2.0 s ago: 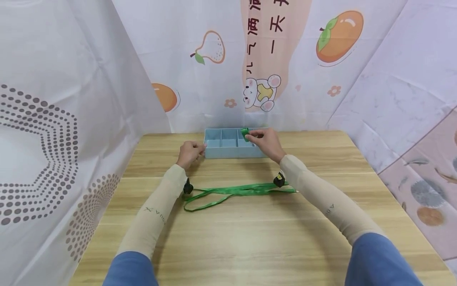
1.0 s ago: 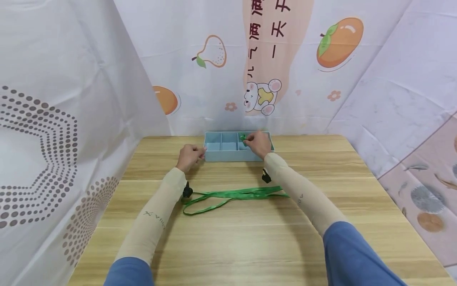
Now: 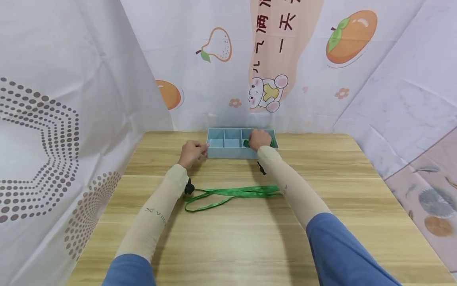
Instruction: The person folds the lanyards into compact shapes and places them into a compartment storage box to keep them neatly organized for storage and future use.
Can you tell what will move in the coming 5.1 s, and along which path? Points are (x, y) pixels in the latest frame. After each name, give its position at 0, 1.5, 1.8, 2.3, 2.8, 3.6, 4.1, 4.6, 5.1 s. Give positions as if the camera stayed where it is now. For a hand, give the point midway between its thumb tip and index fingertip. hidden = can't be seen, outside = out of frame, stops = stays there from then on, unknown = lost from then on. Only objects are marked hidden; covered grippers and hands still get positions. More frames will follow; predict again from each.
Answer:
green lanyard with white clip: (236, 190) (236, 190) (236, 190) (249, 190) (248, 189) (255, 171) (251, 160) (251, 155) (250, 156)
left hand: (206, 147) (213, 160) (217, 174) (214, 192) (222, 183) (263, 139) (253, 126) (251, 124) (251, 114)
right hand: (250, 141) (273, 166) (284, 177) (296, 188) (291, 175) (264, 116) (263, 88) (258, 79) (252, 89)

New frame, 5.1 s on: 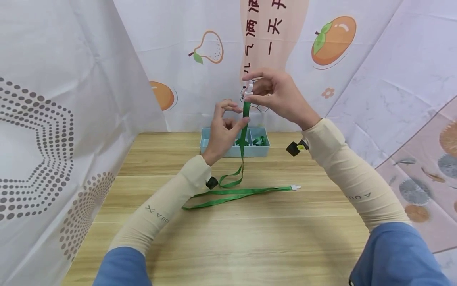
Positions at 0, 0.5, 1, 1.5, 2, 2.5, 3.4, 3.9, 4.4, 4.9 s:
green lanyard with white clip: (242, 149) (243, 150) (245, 150) (248, 153) (249, 144) (257, 139) (271, 127) (268, 129) (267, 126) (264, 117)
left hand: (243, 112) (245, 113) (245, 114) (248, 120) (252, 143) (246, 172) (242, 195) (238, 179) (235, 187) (224, 167)
right hand: (243, 88) (245, 98) (248, 104) (247, 109) (256, 94) (280, 72) (300, 60) (288, 70) (299, 61) (300, 59)

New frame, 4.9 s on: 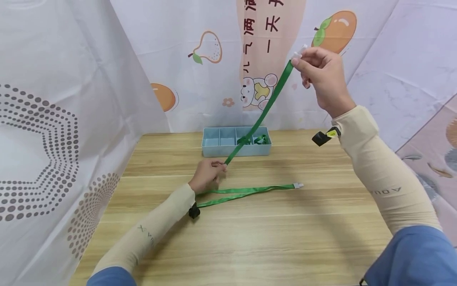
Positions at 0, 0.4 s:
green lanyard with white clip: (263, 116) (256, 110)
left hand: (224, 166) (219, 153)

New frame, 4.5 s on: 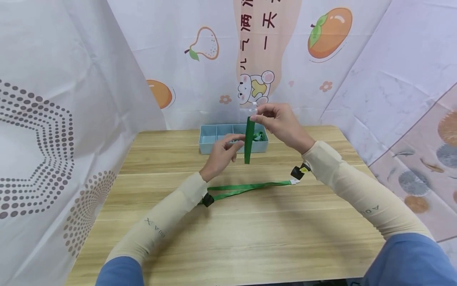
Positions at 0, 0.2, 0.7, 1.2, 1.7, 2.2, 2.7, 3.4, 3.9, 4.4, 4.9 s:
green lanyard with white clip: (249, 141) (247, 142) (250, 142) (251, 142) (249, 145) (241, 151) (239, 155) (241, 151) (240, 148) (232, 152) (250, 143)
left hand: (244, 141) (247, 139) (249, 142) (250, 149) (246, 143) (238, 139) (239, 139) (242, 137) (240, 137) (234, 144) (242, 155)
right hand: (251, 117) (250, 118) (247, 118) (248, 115) (256, 117) (244, 141) (244, 142) (247, 145) (241, 157) (252, 132) (257, 105)

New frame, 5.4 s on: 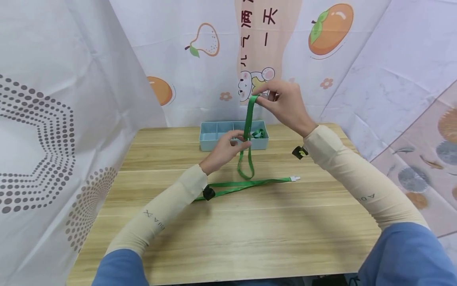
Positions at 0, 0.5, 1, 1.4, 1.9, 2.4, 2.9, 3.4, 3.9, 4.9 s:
green lanyard with white clip: (247, 137) (249, 128) (264, 111) (259, 130) (241, 152) (234, 171) (235, 151) (237, 147) (237, 152) (240, 145)
left hand: (250, 141) (243, 160) (220, 162) (202, 148) (200, 133) (221, 124) (235, 126) (236, 126) (236, 129) (234, 147)
right hand: (253, 94) (270, 67) (306, 54) (302, 89) (283, 125) (253, 135) (240, 135) (240, 129) (242, 130) (244, 118)

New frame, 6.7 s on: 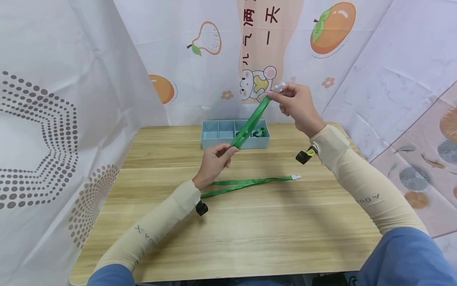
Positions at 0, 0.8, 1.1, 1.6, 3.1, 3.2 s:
green lanyard with white clip: (251, 122) (253, 123) (250, 123) (251, 128) (248, 137) (249, 137)
left hand: (235, 151) (232, 151) (227, 148) (236, 159) (246, 136) (248, 138)
right hand: (269, 93) (270, 91) (269, 92) (266, 97) (249, 105) (250, 105)

